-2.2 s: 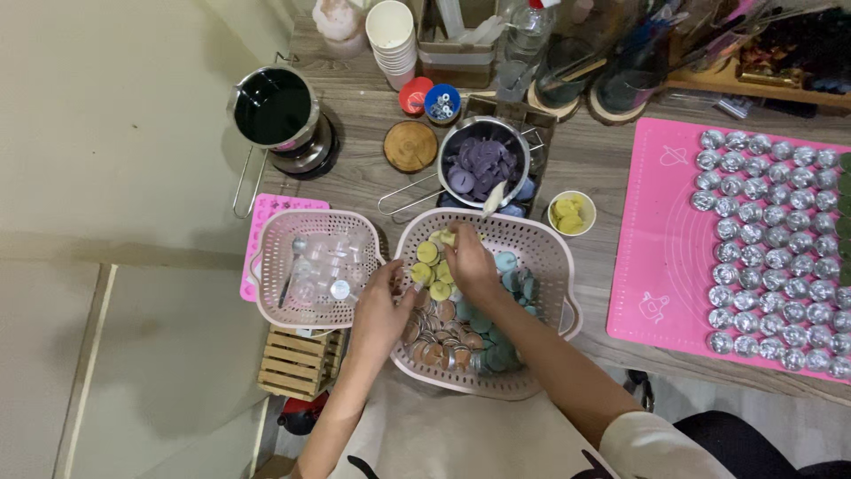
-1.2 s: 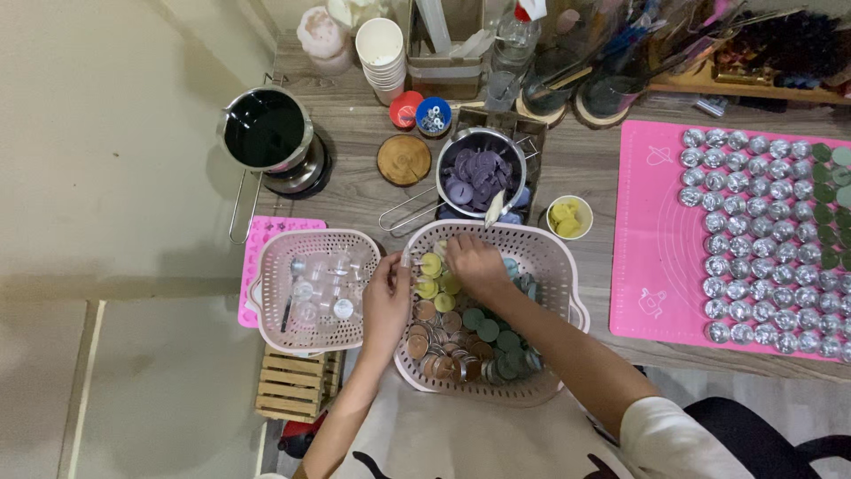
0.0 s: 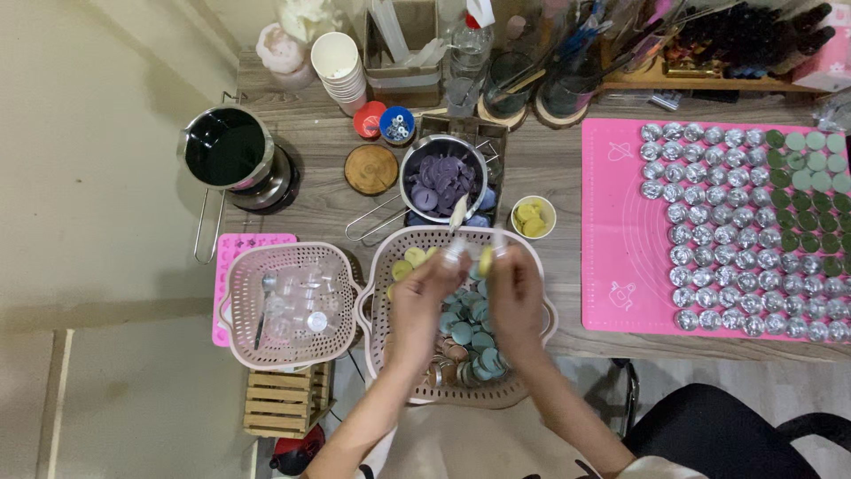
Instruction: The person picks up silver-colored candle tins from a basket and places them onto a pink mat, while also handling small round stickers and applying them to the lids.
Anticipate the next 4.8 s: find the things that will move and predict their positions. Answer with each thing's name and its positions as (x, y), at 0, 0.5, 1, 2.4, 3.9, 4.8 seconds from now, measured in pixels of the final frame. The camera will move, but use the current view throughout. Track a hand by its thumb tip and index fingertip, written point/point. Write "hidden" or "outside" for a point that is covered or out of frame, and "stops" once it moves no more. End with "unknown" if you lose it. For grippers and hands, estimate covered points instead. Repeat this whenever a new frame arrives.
silver candle tin: (455, 250) (446, 257) (485, 260) (542, 251) (526, 219) (526, 221)
yellow wax piece: (485, 259) (530, 217) hidden hidden hidden hidden
yellow wax piece: hidden (438, 267) (479, 266) (544, 252) (531, 218) hidden
left hand: (451, 266)/(454, 249) (457, 284)/(441, 230) (497, 285)/(484, 240) (561, 271)/(551, 236) (522, 210)/(536, 214) (532, 216)/(528, 212)
right hand: (498, 256)/(483, 271) (538, 208)/(548, 216) (509, 255)/(486, 248) (568, 253)/(549, 258) (549, 223)/(550, 220) (550, 212)/(549, 213)

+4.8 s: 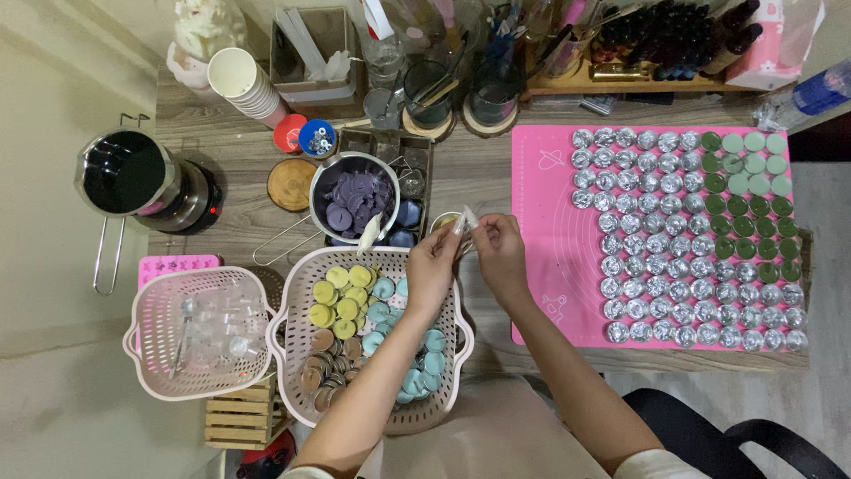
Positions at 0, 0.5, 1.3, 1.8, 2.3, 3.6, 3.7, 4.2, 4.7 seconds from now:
silver candle tin: (463, 232) (464, 229) (486, 228) (482, 225) (481, 225) (586, 235) (586, 235) (586, 235) (587, 221)
left hand: (456, 232)/(456, 226) (457, 235)/(451, 223) (448, 226)/(446, 212) (452, 231)/(452, 218) (464, 227)/(465, 210) (446, 228)/(442, 215) (447, 229)/(444, 212) (453, 233)/(448, 214) (502, 241)/(500, 215)
right hand: (475, 227)/(476, 226) (476, 226)/(472, 228) (501, 227)/(495, 227) (496, 225)/(487, 234) (489, 227)/(473, 228) (543, 267)/(550, 268) (545, 262)/(543, 260) (553, 240)/(548, 238) (549, 225)/(573, 235)

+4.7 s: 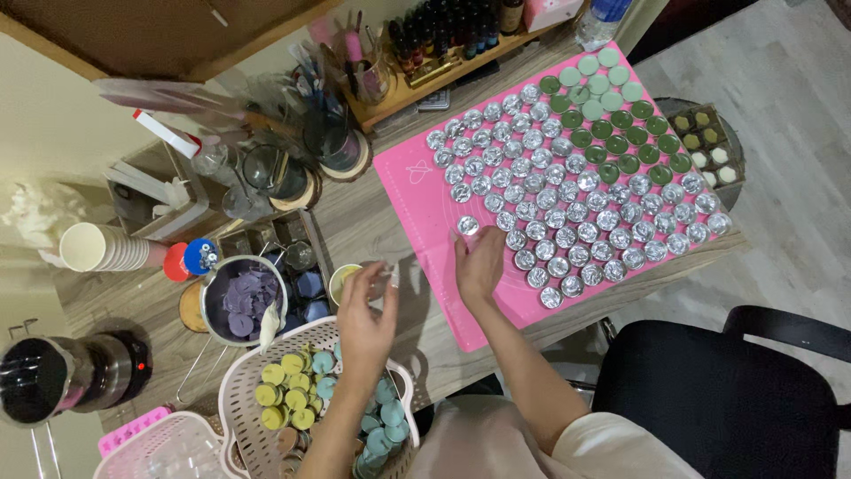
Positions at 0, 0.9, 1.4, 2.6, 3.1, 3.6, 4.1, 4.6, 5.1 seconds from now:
silver candle tin: (468, 226) (475, 209) (477, 219) stops
left hand: (393, 286)/(382, 263) (396, 313)/(386, 290) (374, 313)/(372, 301) (267, 465)/(254, 453) (244, 472)/(234, 456) (267, 463)/(255, 444) (292, 407)/(270, 392) (302, 408)/(272, 387) (329, 385)/(311, 355)
right hand: (456, 236)/(481, 235) (467, 225)/(486, 218) (456, 265)/(464, 242) (307, 386)/(304, 366) (286, 427)/(279, 416) (366, 307)/(370, 301) (357, 337)/(363, 321) (346, 350)/(350, 339) (353, 357)/(356, 343)

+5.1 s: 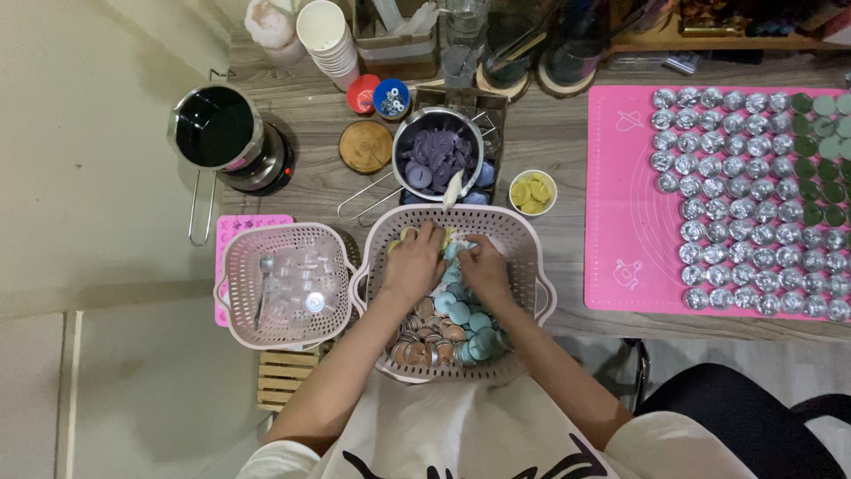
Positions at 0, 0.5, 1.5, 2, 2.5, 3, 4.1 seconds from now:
yellow wax piece: hidden (446, 237) (531, 195) hidden hidden hidden hidden
left hand: (442, 265)/(441, 231) (427, 287)/(429, 258) (432, 290)/(426, 263) (421, 264)/(420, 259) (414, 269)/(430, 275) (420, 269)/(430, 280) (408, 258)/(428, 281)
right hand: (461, 255)/(466, 244) (451, 243)/(457, 243) (536, 194)/(542, 191) (510, 241)/(506, 234) (429, 279)/(440, 274) (420, 274)/(437, 264) (434, 268)/(436, 278)

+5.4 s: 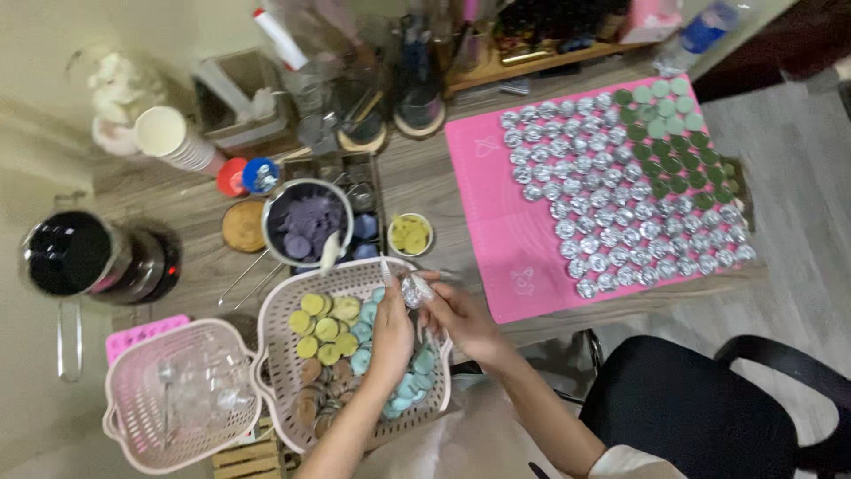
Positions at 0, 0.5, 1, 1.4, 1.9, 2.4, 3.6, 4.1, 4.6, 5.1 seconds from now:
silver candle tin: (415, 290) (533, 221) (529, 214) (535, 207) (540, 202) (535, 210) stops
silver candle tin: hidden hidden hidden hidden hidden hidden hidden hidden (299, 321) (323, 316)
left hand: (390, 276)/(434, 280) (432, 272)/(451, 268) (452, 257)/(465, 259) (487, 177)/(489, 186) (496, 165)/(494, 174) (497, 163)/(492, 173) (223, 384)/(200, 374) (213, 377)/(197, 360) (307, 346)/(267, 306) (331, 331)/(321, 296)
right hand: (428, 296)/(416, 301) (525, 231)/(516, 233) (522, 222)/(511, 228) (523, 219)/(517, 224) (521, 216)/(520, 220) (518, 220)/(519, 220) (295, 339)/(285, 322) (301, 325)/(297, 314) (344, 309)/(328, 295) (346, 312)/(335, 319)

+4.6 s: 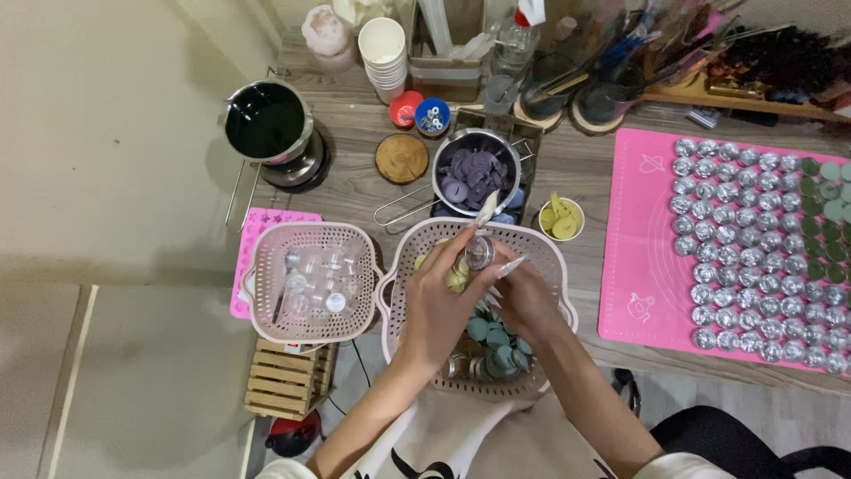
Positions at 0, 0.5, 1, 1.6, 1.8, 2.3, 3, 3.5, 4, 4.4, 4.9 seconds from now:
silver candle tin: (479, 251) (506, 254) (462, 252) (516, 244) (579, 259) (656, 274) (659, 263) (681, 269) stops
silver candle tin: hidden hidden hidden hidden hidden hidden hidden hidden hidden (439, 274) (474, 254)
yellow wax disc: hidden (515, 262) (570, 214) (567, 205) hidden hidden hidden hidden hidden hidden hidden
left hand: (494, 274)/(473, 225) (504, 272)/(501, 238) (459, 265)/(462, 226) (503, 249)/(514, 216) (577, 269)/(587, 240) (613, 266)/(592, 223) (573, 283)/(570, 263) (408, 313)/(390, 294) (381, 300)/(369, 279) (435, 299)/(426, 258) (468, 273)/(463, 238)
right hand: (497, 260)/(480, 243) (519, 261)/(501, 264) (585, 211)/(587, 213) (597, 233)/(592, 240) (590, 282)/(565, 290) (649, 279)/(635, 280) (649, 263)/(634, 273) (640, 250)/(627, 282) (428, 291)/(440, 276) (446, 271)/(441, 274) (515, 263)/(500, 266)

